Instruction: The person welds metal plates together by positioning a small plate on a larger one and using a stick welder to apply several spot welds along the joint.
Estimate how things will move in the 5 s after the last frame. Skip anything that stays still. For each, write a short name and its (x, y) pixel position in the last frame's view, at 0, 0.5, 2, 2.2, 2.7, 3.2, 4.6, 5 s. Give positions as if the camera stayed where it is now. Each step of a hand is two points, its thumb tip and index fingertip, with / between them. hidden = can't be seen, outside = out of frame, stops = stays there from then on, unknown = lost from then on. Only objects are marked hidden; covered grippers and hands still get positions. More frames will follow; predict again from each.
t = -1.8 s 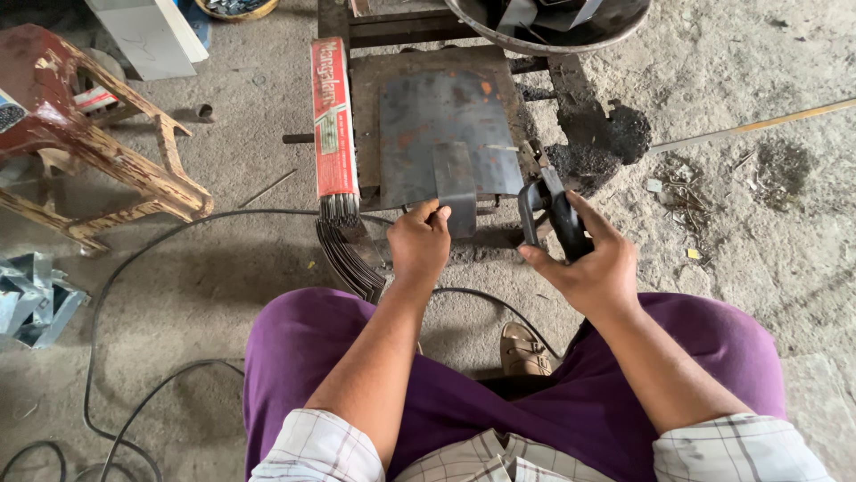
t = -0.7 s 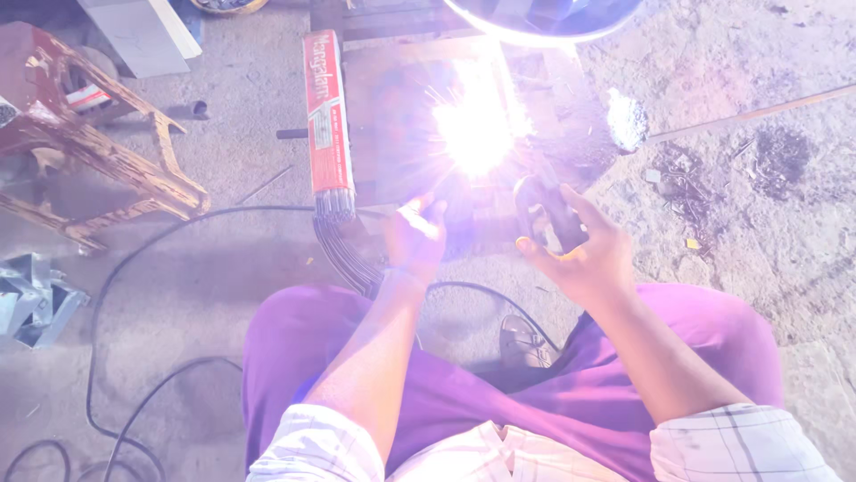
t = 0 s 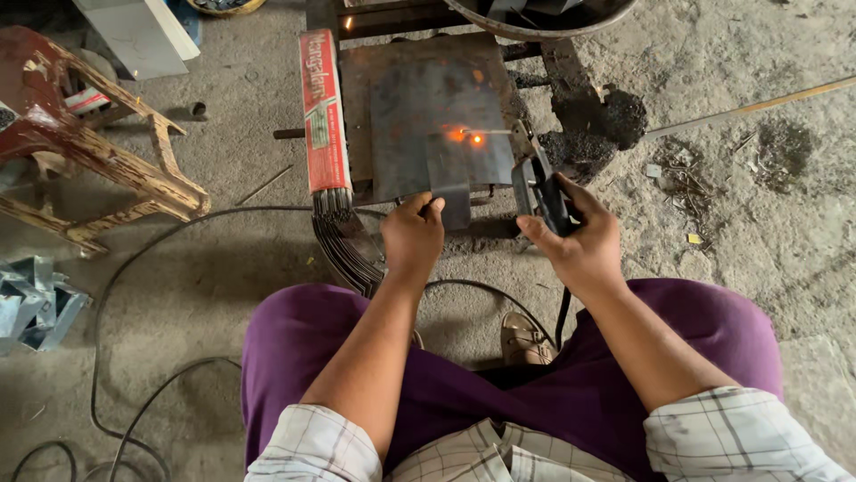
black welding electrode holder with rod: (542, 190) (538, 187) (537, 185) (537, 184) (536, 185) (536, 186) (608, 215) (584, 215)
left hand: (440, 200)/(430, 194) (439, 202)/(421, 197) (438, 199)/(430, 195) (437, 198)/(422, 194) (442, 198)/(427, 193) (440, 201)/(428, 196) (455, 219)/(435, 234) (473, 221)/(449, 237)
right hand: (520, 223)/(557, 180) (513, 220)/(547, 175) (516, 220)/(543, 178) (516, 220)/(549, 175) (516, 222)/(549, 176) (515, 222)/(543, 176) (641, 201)/(604, 216) (607, 220)/(583, 221)

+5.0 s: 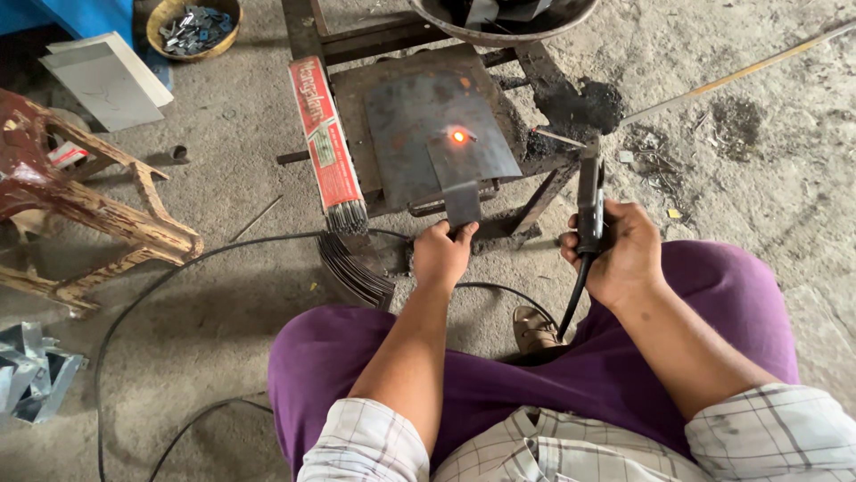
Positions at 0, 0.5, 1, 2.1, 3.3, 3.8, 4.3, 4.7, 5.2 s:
black welding electrode holder with rod: (590, 201) (579, 195) (467, 262) (438, 268) (432, 270) (428, 265) (432, 257) (435, 259) (427, 252)
small bent metal plate: (456, 179) (455, 180) (458, 178) (467, 176) (475, 179) (476, 171) (471, 168) (476, 168) (477, 164)
left hand: (478, 224)/(455, 244) (477, 224)/(463, 241) (478, 226)/(473, 230) (487, 228)/(463, 240) (481, 214)/(482, 225) (459, 207)/(475, 218) (453, 212)/(460, 218) (442, 223)/(468, 220) (474, 208)/(479, 220)
right hand: (613, 202)/(589, 207) (589, 215)/(578, 180) (493, 305)/(476, 252) (459, 307)/(436, 255) (449, 299)/(432, 254) (450, 304)/(432, 252) (456, 300)/(439, 247) (454, 295)/(442, 245) (449, 297)/(437, 248)

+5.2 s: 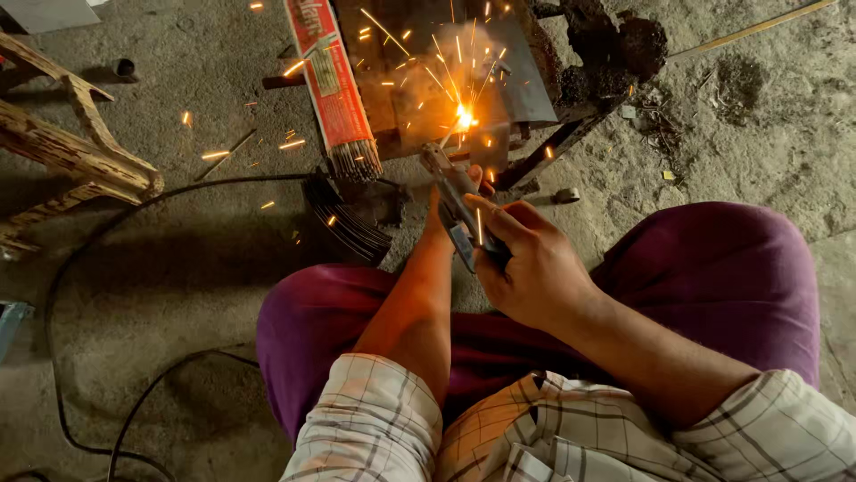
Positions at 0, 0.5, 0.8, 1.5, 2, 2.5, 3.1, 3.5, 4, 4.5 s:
left hand: (480, 166)/(483, 180) (480, 167)/(479, 177) (478, 175)/(479, 188) (472, 177)/(477, 195) (465, 162)/(466, 174) (487, 189)/(481, 194) (466, 164)/(460, 174) (481, 173)/(479, 180) (493, 187)/(495, 191) (472, 185)/(482, 186)
right hand: (482, 254)/(471, 200) (489, 258)/(477, 198) (486, 248)/(480, 199) (486, 258)/(473, 197) (485, 259)/(475, 198) (479, 258)/(467, 195) (476, 255)/(470, 194) (479, 249)/(470, 192) (480, 241)/(476, 183) (488, 244)/(483, 191)

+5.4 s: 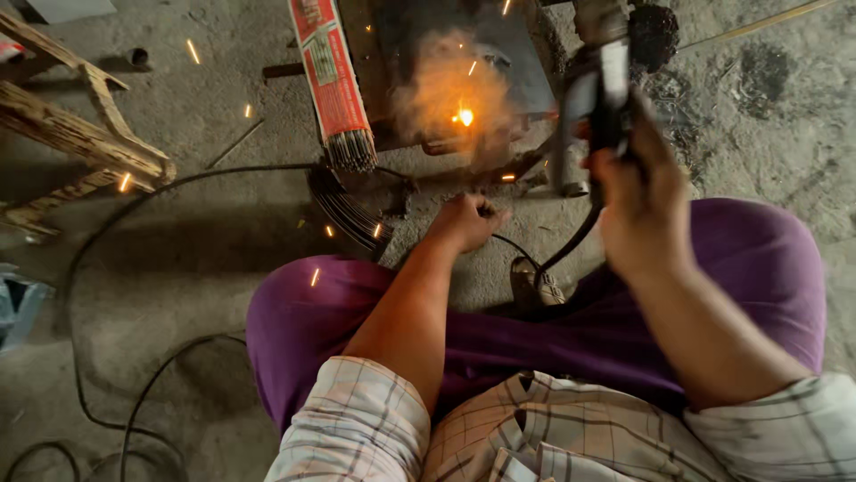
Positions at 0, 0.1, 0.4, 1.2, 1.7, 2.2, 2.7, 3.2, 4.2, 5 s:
black welding electrode holder with rod: (602, 91) (619, 106) (608, 144) (584, 155) (590, 151) (595, 145) (576, 148) (582, 144) (576, 144) (586, 144)
small bent metal plate: (487, 114) (487, 114) (502, 113) (506, 113) (499, 112) stops
left hand: (511, 221)/(493, 218) (511, 213)/(488, 211) (497, 183)/(473, 203) (481, 178)/(449, 186) (489, 228)/(467, 228) (490, 245)/(465, 243) (494, 248)/(466, 245) (489, 247)/(466, 240) (492, 244)/(468, 240) (488, 240)/(461, 223)
right hand: (600, 164)/(619, 100) (631, 150)/(627, 85) (626, 155)/(618, 135) (581, 185)/(592, 158) (588, 179)/(593, 154) (590, 173)/(595, 148) (571, 181)/(587, 150) (576, 174)/(588, 145) (575, 182)/(587, 142) (579, 178)/(589, 133)

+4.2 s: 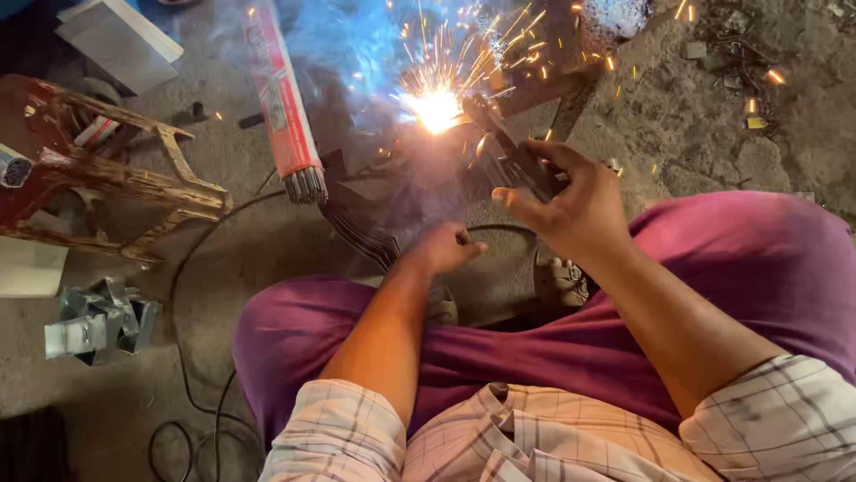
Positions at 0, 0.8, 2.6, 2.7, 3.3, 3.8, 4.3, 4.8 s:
black welding electrode holder with rod: (508, 154) (512, 155) (357, 191) (358, 190) (355, 187) (359, 186) (365, 184) (357, 187)
left hand: (485, 250)/(466, 247) (483, 246)/(462, 229) (510, 234)/(514, 209) (539, 244)/(540, 218) (494, 212)/(517, 195) (540, 242)/(541, 217) (528, 245)/(527, 218) (535, 235)/(535, 206)
right hand: (504, 199)/(530, 147) (503, 196)/(522, 140) (369, 239)/(356, 208) (371, 235)/(356, 204) (370, 232)/(356, 203) (374, 231)/(363, 204) (381, 229)/(369, 201) (371, 230)/(357, 202)

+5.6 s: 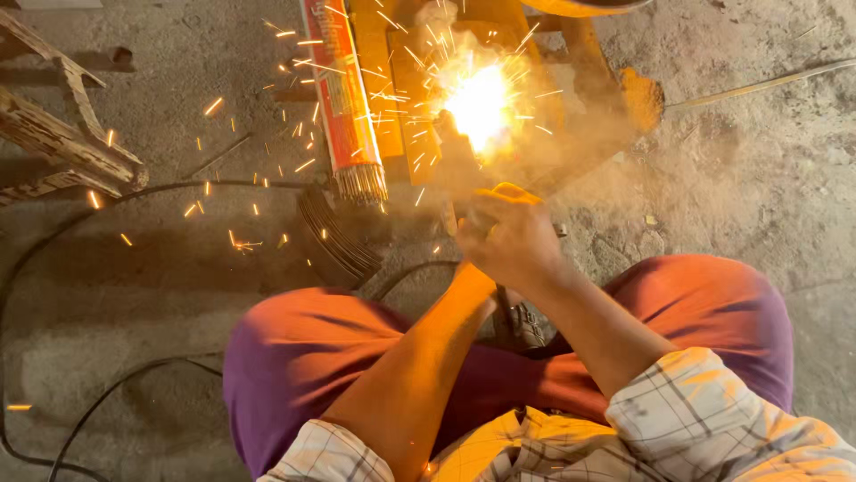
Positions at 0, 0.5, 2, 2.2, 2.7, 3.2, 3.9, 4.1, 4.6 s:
black welding electrode holder with rod: (461, 174) (466, 183) (471, 187) (469, 186) (468, 186) (469, 189) (601, 125) (570, 176) (536, 169)
left hand: (534, 271)/(531, 243) (492, 238)/(508, 228) (471, 240)/(473, 228) (486, 232)/(493, 230) (473, 237)/(473, 227) (482, 231)/(496, 222) (532, 295)/(517, 264) (523, 303)/(504, 269) (519, 302)/(494, 276)
right hand: (466, 222)/(458, 196) (467, 236)/(464, 212) (472, 229)/(466, 206) (473, 230)/(465, 209) (472, 229)/(465, 205) (472, 231)/(463, 207) (622, 165)/(598, 140) (588, 195)/(575, 178) (553, 194)/(543, 172)

